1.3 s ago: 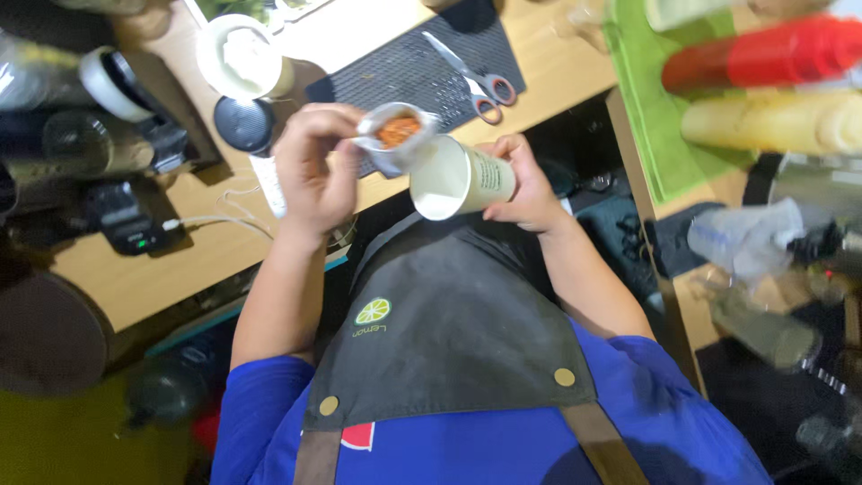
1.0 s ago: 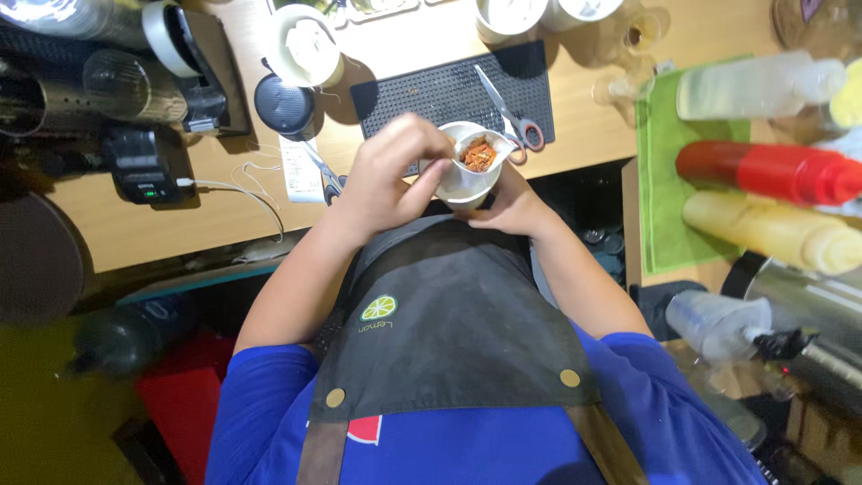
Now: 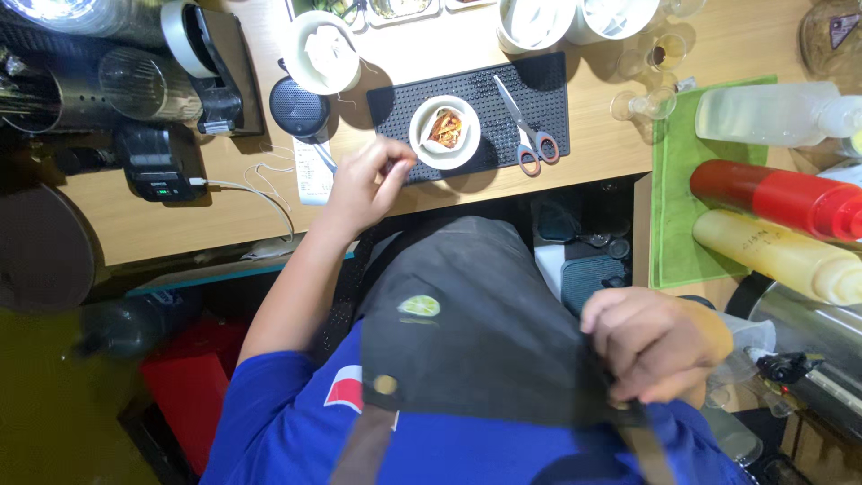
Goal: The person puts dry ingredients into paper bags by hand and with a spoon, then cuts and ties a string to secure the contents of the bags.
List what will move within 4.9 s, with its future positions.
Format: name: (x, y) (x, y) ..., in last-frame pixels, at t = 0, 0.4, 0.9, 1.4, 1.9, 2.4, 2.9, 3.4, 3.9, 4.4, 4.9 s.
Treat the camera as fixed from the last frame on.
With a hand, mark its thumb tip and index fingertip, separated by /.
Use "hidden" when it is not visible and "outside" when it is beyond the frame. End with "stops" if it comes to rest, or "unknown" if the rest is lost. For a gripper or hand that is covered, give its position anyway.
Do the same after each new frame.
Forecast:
white drawstring tea bag with orange filling: (444, 129) (444, 129) (437, 127) (439, 137) (426, 136) (419, 129) (410, 127) (412, 133) (418, 137) (413, 139) (412, 131)
left hand: (408, 168)/(407, 161) (413, 186)/(396, 175) (408, 140)/(404, 131) (415, 140)/(415, 123) (422, 152)/(415, 142) (411, 134)/(403, 128) (371, 125)/(371, 122) (420, 142)/(425, 118) (410, 143)/(409, 136) (403, 133)/(400, 128) (364, 109)/(366, 108)
right hand: (649, 411)/(618, 402) (494, 155)/(488, 130) (458, 133)/(471, 123) (478, 157)/(470, 158) (474, 193)/(466, 197) (431, 133)/(413, 90) (442, 105)/(450, 85) (427, 135)/(412, 130) (423, 123)/(417, 112) (434, 146)/(423, 140) (459, 117)/(458, 127)

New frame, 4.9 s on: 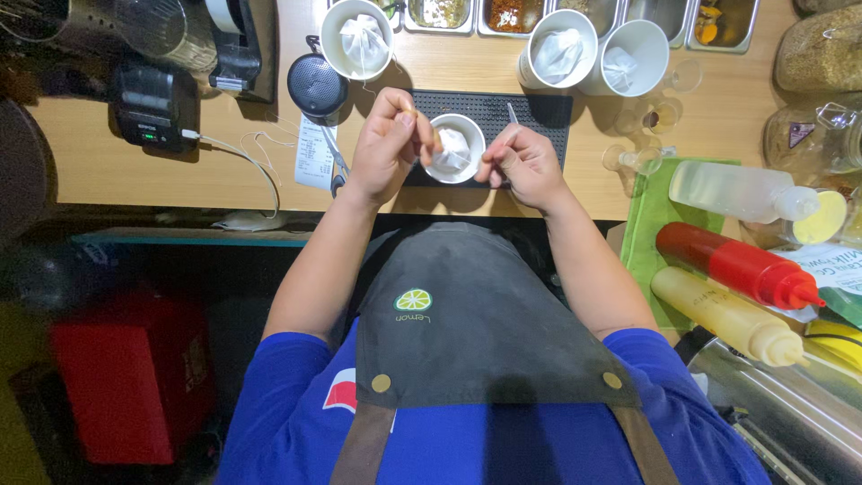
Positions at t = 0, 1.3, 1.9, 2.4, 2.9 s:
white drawstring tea bag with orange filling: (453, 150) (471, 163) (466, 159) (452, 151) (460, 156)
left hand: (419, 120)/(421, 119) (465, 170)/(467, 162) (456, 152)/(456, 146) (428, 122)/(428, 123) (451, 238)/(456, 223)
right hand: (494, 148)/(491, 156) (490, 148)/(482, 144) (480, 169)/(474, 153) (491, 163)/(483, 171) (493, 233)/(492, 186)

